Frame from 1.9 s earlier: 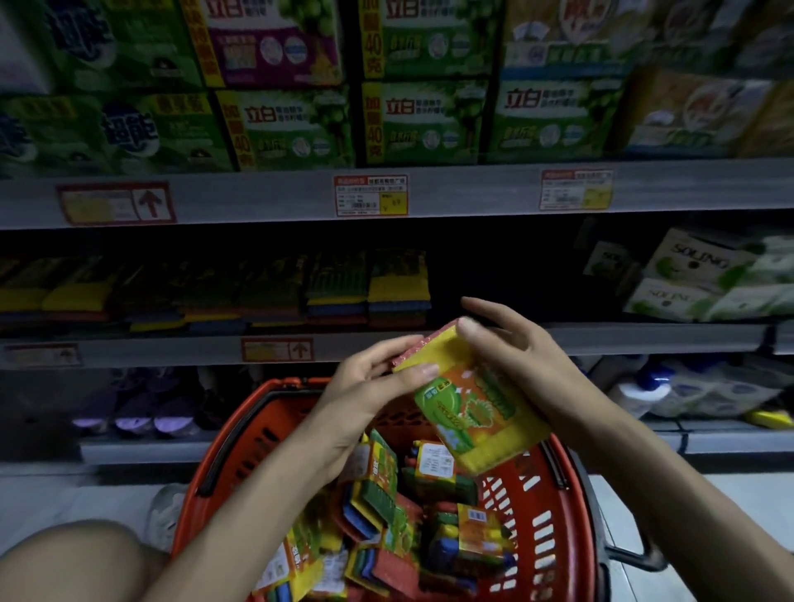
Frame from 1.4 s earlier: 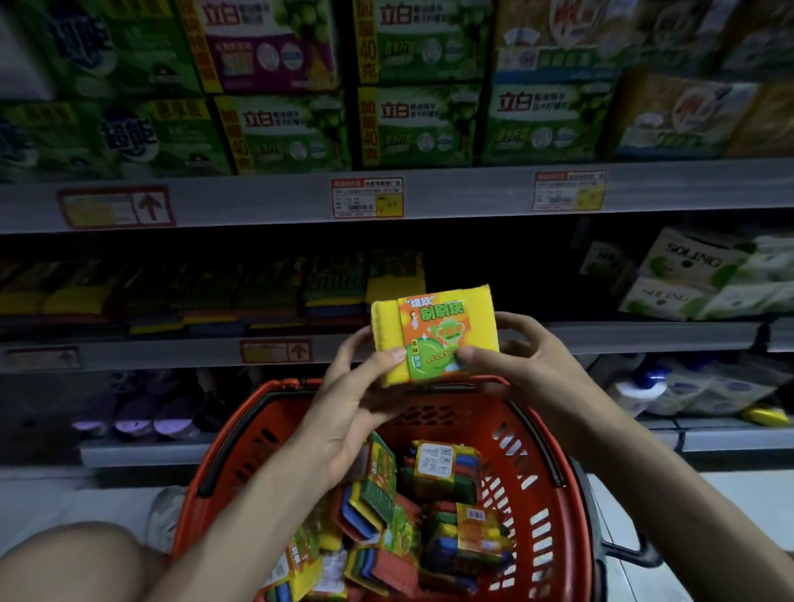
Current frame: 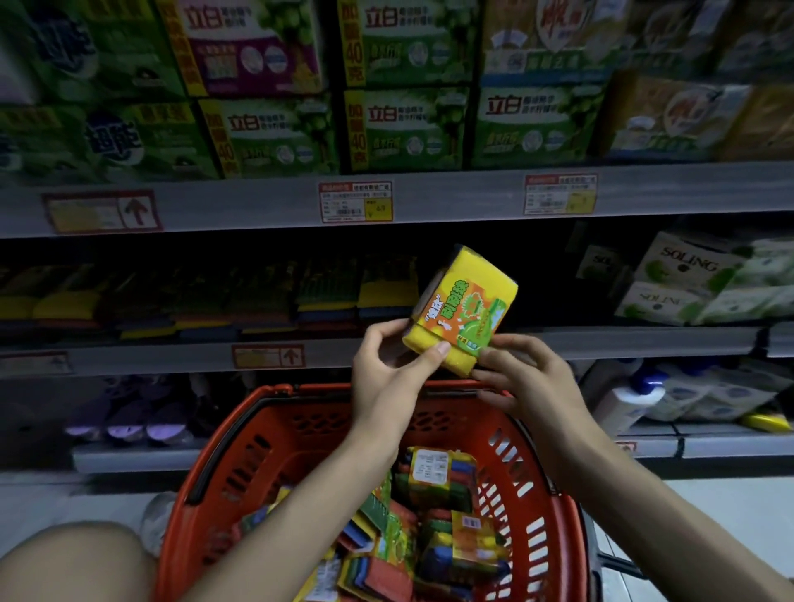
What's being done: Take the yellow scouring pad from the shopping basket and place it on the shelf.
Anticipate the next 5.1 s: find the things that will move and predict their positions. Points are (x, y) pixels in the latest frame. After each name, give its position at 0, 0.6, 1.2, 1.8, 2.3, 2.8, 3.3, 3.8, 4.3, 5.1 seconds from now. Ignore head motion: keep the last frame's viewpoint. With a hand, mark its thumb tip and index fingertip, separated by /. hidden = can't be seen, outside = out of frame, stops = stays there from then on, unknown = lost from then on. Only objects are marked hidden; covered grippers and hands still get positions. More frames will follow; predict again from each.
yellow scouring pad pack: (462, 310) (481, 284) (456, 278) (452, 288) stops
left hand: (446, 346)/(416, 325) (462, 321)/(439, 313) (435, 345)/(414, 313) (440, 333)/(426, 310) (430, 347)/(414, 321) (438, 348)/(419, 322) (439, 348)/(411, 321) (437, 347)/(409, 318) (439, 355)/(422, 327) (276, 511)/(283, 471)
right hand: (483, 350)/(489, 338) (501, 358)/(502, 315) (486, 345)/(480, 307) (482, 338)/(485, 297) (484, 333)/(485, 313) (478, 338)/(478, 309) (482, 343)/(476, 307) (478, 350)/(476, 310) (491, 374)/(488, 319) (398, 532)/(383, 461)

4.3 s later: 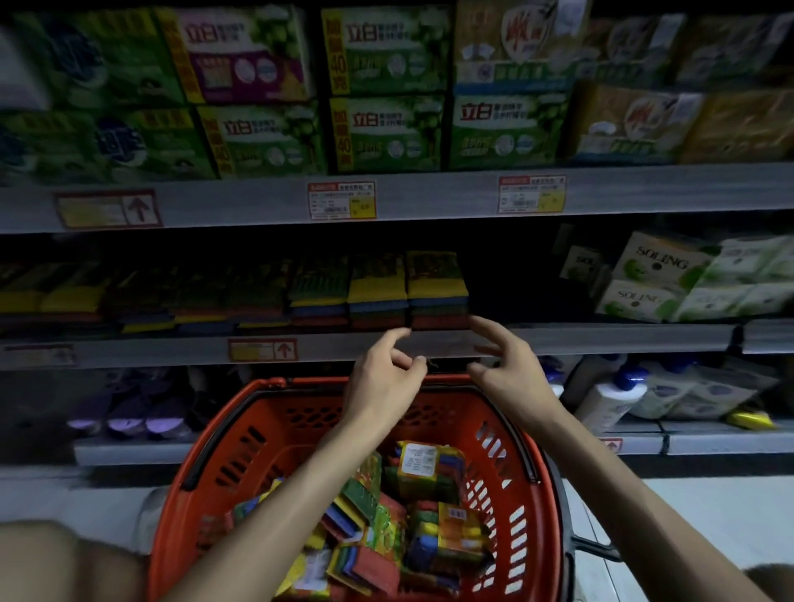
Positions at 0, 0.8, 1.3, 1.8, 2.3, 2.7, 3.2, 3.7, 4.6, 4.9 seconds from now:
yellow scouring pad pack: (253, 511) (253, 511) (244, 550) (256, 549) (316, 478) (298, 451) (267, 468) (269, 454) (315, 409) (351, 414)
yellow scouring pad pack with pink underside: (370, 549) (370, 549) (370, 549) (370, 549) (370, 549) (370, 549) (373, 562) (399, 524) (412, 402) (444, 406)
left hand: (422, 347)/(408, 321) (265, 493)/(274, 457) (210, 539)/(243, 502) (227, 525)/(240, 469) (307, 528)/(293, 450) (309, 475)/(282, 446) (280, 490)/(250, 459) (280, 476)/(254, 448) (305, 418)/(307, 407) (343, 424)/(346, 410)
right hand: (472, 366)/(471, 313) (382, 515)/(370, 449) (263, 554)/(272, 483) (239, 578)/(273, 503) (303, 484)/(344, 447) (379, 429)/(375, 425) (357, 562)/(339, 554) (368, 548)/(363, 539) (379, 448)/(380, 383) (416, 387)/(456, 356)

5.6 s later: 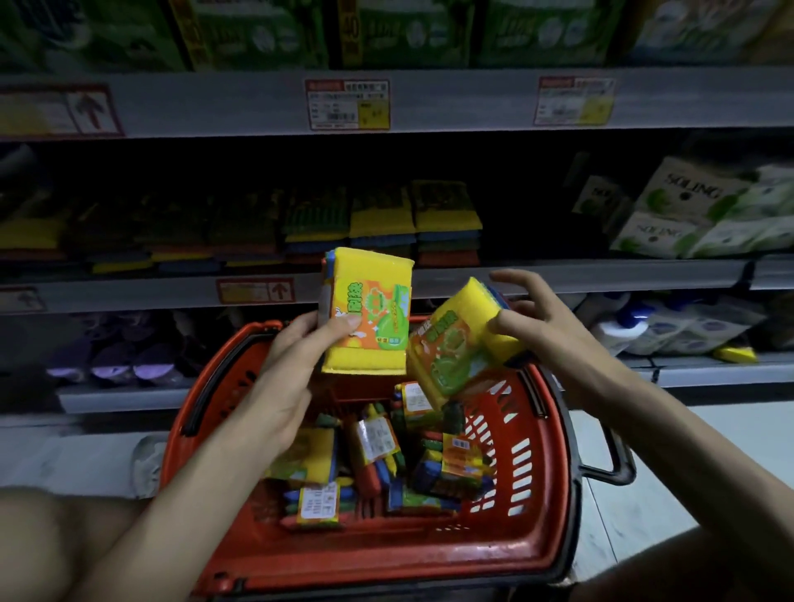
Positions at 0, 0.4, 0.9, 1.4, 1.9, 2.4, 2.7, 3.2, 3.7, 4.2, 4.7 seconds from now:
yellow scouring pad pack: (367, 312) (387, 329) (416, 322) (445, 309) (513, 247) (571, 220) (557, 213) (519, 214) (520, 214) (510, 213) (510, 213)
yellow scouring pad pack with pink underside: (462, 341) (478, 347) (509, 361) (597, 364) (657, 385) (651, 335) (625, 316) (595, 304) (606, 298) (602, 306) (602, 309)
left hand: (358, 322)/(360, 313) (371, 332)/(387, 333) (406, 325)/(401, 319) (460, 346)/(410, 287) (519, 270)/(471, 250) (547, 255)/(521, 234) (524, 253)/(518, 242) (495, 263)/(483, 236) (493, 255)/(482, 230) (484, 253)/(471, 233) (479, 257)/(471, 234)
right hand: (489, 322)/(487, 272) (505, 302)/(493, 259) (497, 299)/(495, 285) (560, 290)/(544, 290) (583, 316)/(566, 267) (585, 290)/(616, 215) (562, 277)/(585, 221) (544, 263)/(554, 223) (554, 254)/(565, 218) (542, 262)/(564, 216) (540, 268)/(558, 225)

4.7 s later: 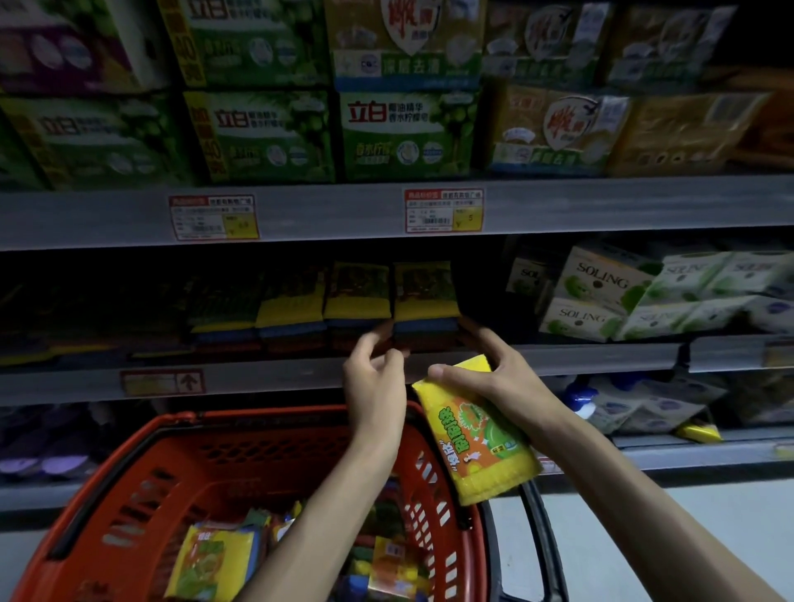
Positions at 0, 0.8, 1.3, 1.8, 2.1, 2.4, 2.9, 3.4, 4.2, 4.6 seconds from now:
yellow scouring pad pack with pink underside: (476, 429) (494, 436) (518, 419) (507, 355) (531, 323) (547, 308) (508, 289) (492, 299) stops
left hand: (388, 350)/(384, 324) (388, 367)/(398, 349) (522, 465)/(493, 421) (504, 400)/(466, 363) (535, 366)/(487, 335) (530, 350)/(500, 338) (497, 349)/(465, 325) (482, 351)/(459, 324) (434, 337)/(421, 315) (440, 337)/(440, 321)
right hand: (437, 369)/(457, 322) (451, 373)/(478, 322) (514, 337)/(508, 327) (544, 394)/(541, 378) (550, 377)/(550, 357) (559, 363)/(565, 341) (536, 324)/(534, 315) (532, 330)/(527, 307) (511, 321)/(502, 337) (508, 320)/(507, 322)

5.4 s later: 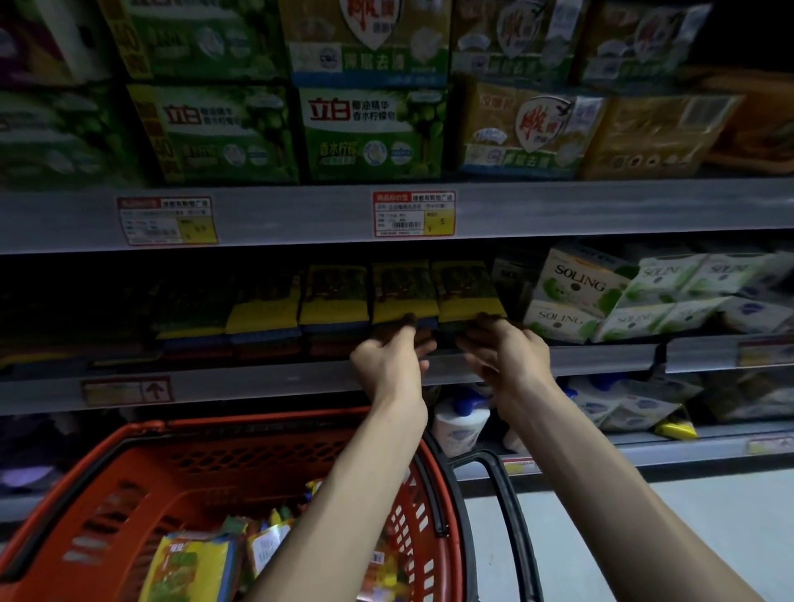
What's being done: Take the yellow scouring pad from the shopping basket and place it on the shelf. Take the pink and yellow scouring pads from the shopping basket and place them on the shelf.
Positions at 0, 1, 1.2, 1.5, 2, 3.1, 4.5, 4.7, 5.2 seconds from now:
pink scouring pad pack: (381, 573) (381, 573) (381, 573) (381, 573) (361, 575) (233, 539) (218, 502) (222, 476) (271, 474)
yellow and green scouring pad pack: (337, 504) (337, 504) (337, 504) (337, 504) (337, 504) hidden (291, 492) (279, 496) (321, 506)
left hand: (409, 328)/(404, 336) (344, 418)/(349, 403) (281, 475)/(293, 452) (180, 562)/(209, 508) outside/(187, 564) (169, 599)/(175, 508) (152, 493)/(195, 503) (154, 464)/(210, 469) (257, 531)/(280, 488)
right hand: (479, 321)/(472, 320) (388, 401)/(384, 399) (304, 470)/(310, 450) (290, 568)/(311, 541) outside/(342, 551) (249, 511)/(233, 539) (239, 538)/(292, 463) (224, 516)/(276, 453) (282, 496)/(328, 423)

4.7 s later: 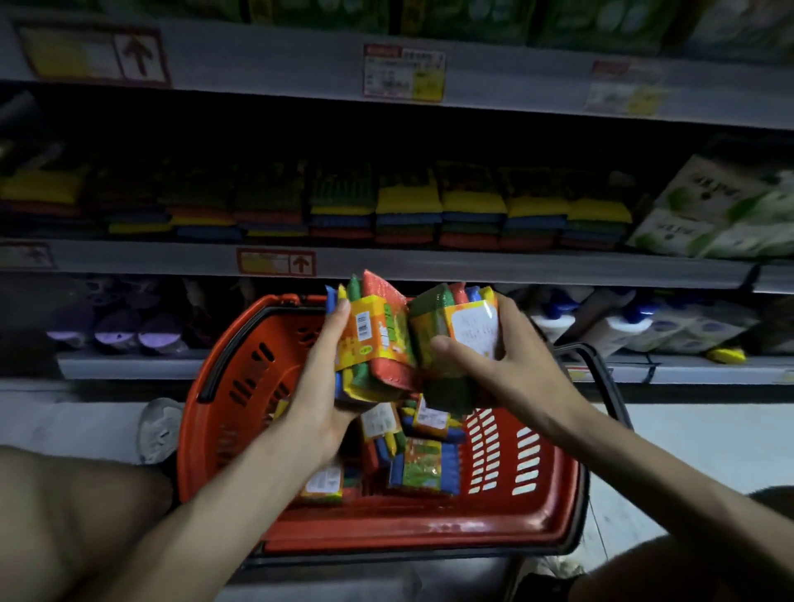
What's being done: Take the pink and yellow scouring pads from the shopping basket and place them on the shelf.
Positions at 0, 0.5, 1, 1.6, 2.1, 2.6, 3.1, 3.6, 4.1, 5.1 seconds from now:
pink scouring pad pack: (370, 338) (432, 337) (466, 318) (506, 308) (522, 339) (512, 289) (536, 278) (556, 285) (605, 247) (678, 174)
yellow and green scouring pad pack: (457, 341) (496, 348) (538, 355) (623, 384) (643, 427) (591, 409) (592, 405) (611, 424) (684, 412) (666, 328)
left hand: (359, 304)/(383, 322) (469, 352)/(445, 341) (469, 328)/(427, 316) (494, 293)/(458, 271) (545, 308)/(509, 263) (538, 213)/(497, 234) (539, 254)/(480, 228) (566, 331)/(466, 224) (598, 283)/(547, 236) (597, 241)/(605, 190)
right hand: (442, 339)/(461, 304) (506, 321)/(515, 280) (551, 310)/(549, 316) (616, 319)/(593, 278) (623, 370)/(584, 283) (611, 335)/(506, 295) (593, 362)/(520, 285) (628, 354)/(590, 289) (708, 348)/(672, 292) (694, 273)/(714, 190)

